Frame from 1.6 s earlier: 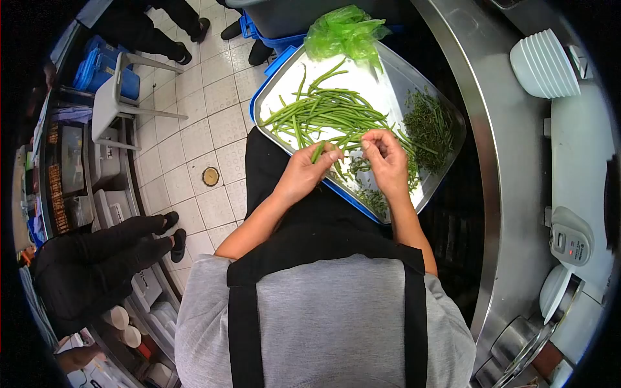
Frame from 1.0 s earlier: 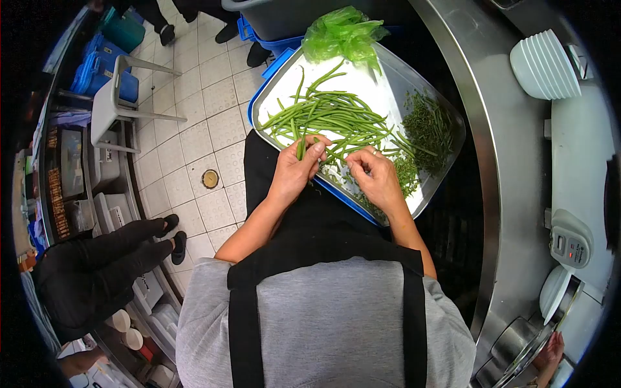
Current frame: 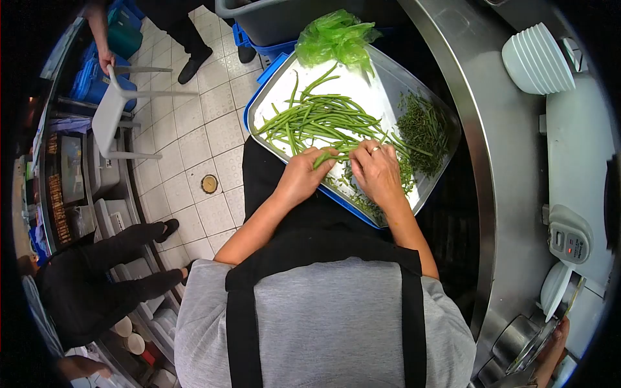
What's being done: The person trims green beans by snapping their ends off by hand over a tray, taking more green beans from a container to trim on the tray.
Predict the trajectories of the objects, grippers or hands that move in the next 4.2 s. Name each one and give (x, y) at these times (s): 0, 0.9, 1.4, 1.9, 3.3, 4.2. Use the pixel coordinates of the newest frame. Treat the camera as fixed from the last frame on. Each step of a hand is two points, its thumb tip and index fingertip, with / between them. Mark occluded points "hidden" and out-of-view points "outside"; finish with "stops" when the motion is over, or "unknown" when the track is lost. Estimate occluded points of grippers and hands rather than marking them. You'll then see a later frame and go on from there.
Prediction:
bunch of green beans: (321, 159) (314, 155) (305, 152) (327, 168) (305, 157) (341, 170)
left hand: (333, 164)/(334, 156) (332, 154)/(336, 161) (323, 148)/(327, 155) (343, 171)/(344, 165) (315, 143)/(325, 145) (352, 178)/(352, 170)
right hand: (356, 161)/(357, 156) (351, 167)/(347, 166) (385, 155)/(377, 160) (371, 173)/(371, 168) (370, 168)/(364, 172) (367, 170)/(372, 164)

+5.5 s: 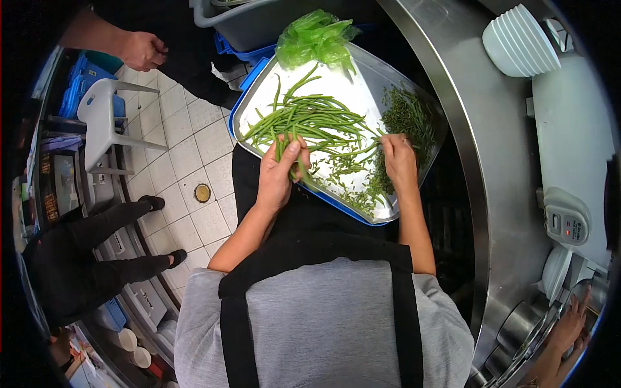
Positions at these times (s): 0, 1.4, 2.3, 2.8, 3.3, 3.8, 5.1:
bunch of green beans: (288, 155) (293, 154) (282, 157) (329, 169) (300, 152) (283, 116) hidden
left hand: (298, 143)/(304, 144) (308, 146)/(313, 147) (298, 145)/(296, 150) (342, 175)/(342, 168) (318, 149)/(316, 151) (297, 106)/(300, 122) (329, 172)/(334, 161)
right hand: (386, 141)/(384, 141) (341, 179)/(336, 173) (351, 147)/(353, 144) (361, 168)/(363, 164) (340, 174)/(339, 171) (367, 156)/(362, 165) (365, 174)/(370, 173)

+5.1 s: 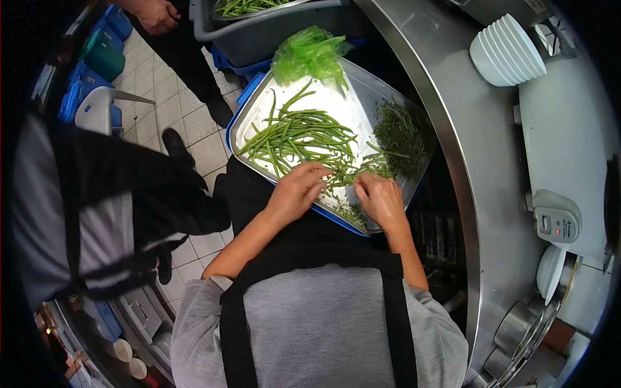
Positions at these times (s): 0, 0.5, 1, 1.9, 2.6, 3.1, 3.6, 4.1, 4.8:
small bunch of green beans: hidden (336, 184) (324, 190) (308, 169) (329, 187) (315, 180) (299, 168) (280, 163) (318, 177)
left hand: (323, 185)/(328, 174) (333, 191)/(335, 183) (329, 183)/(334, 189) (300, 155)/(310, 156) (335, 190)/(333, 184) (329, 179)/(330, 183) (313, 165)/(317, 164) (290, 157)/(297, 157) (330, 179)/(328, 170)
right hand: (358, 186)/(362, 185) (353, 181)/(351, 178) (350, 179)/(345, 167) (333, 187)/(334, 185) (348, 187)/(348, 182) (359, 169)/(357, 164) (340, 179)/(340, 179) (328, 162)/(326, 157) (350, 162)/(349, 160)

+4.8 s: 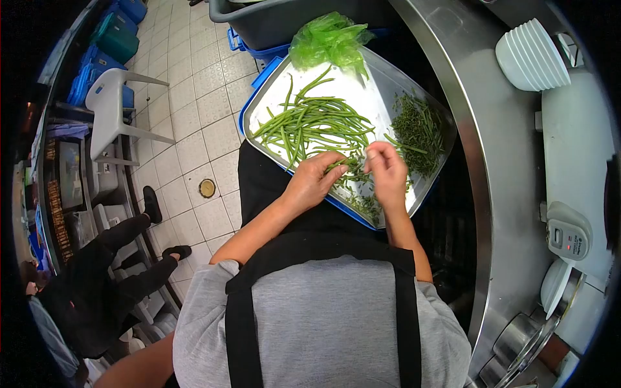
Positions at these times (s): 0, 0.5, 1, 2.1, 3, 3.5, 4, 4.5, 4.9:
small bunch of green beans: (333, 167) (309, 150) (289, 152) (314, 153) (323, 162) (328, 164) (308, 152) (295, 145) (318, 160)
left hand: (346, 169)/(344, 160) (321, 146)/(325, 146) (295, 137)/(298, 140) (330, 151)/(335, 152) (331, 170)/(330, 162) (338, 171)/(335, 167) (326, 151)/(330, 155) (310, 141)/(316, 146) (328, 167)/(328, 159)
right hand: (367, 154)/(366, 151) (351, 176)/(349, 173) (359, 152)/(360, 145) (350, 173)/(348, 169) (346, 168)/(346, 162) (353, 167)/(353, 162) (342, 175)/(341, 171) (362, 160)/(362, 161) (346, 174)/(347, 168)

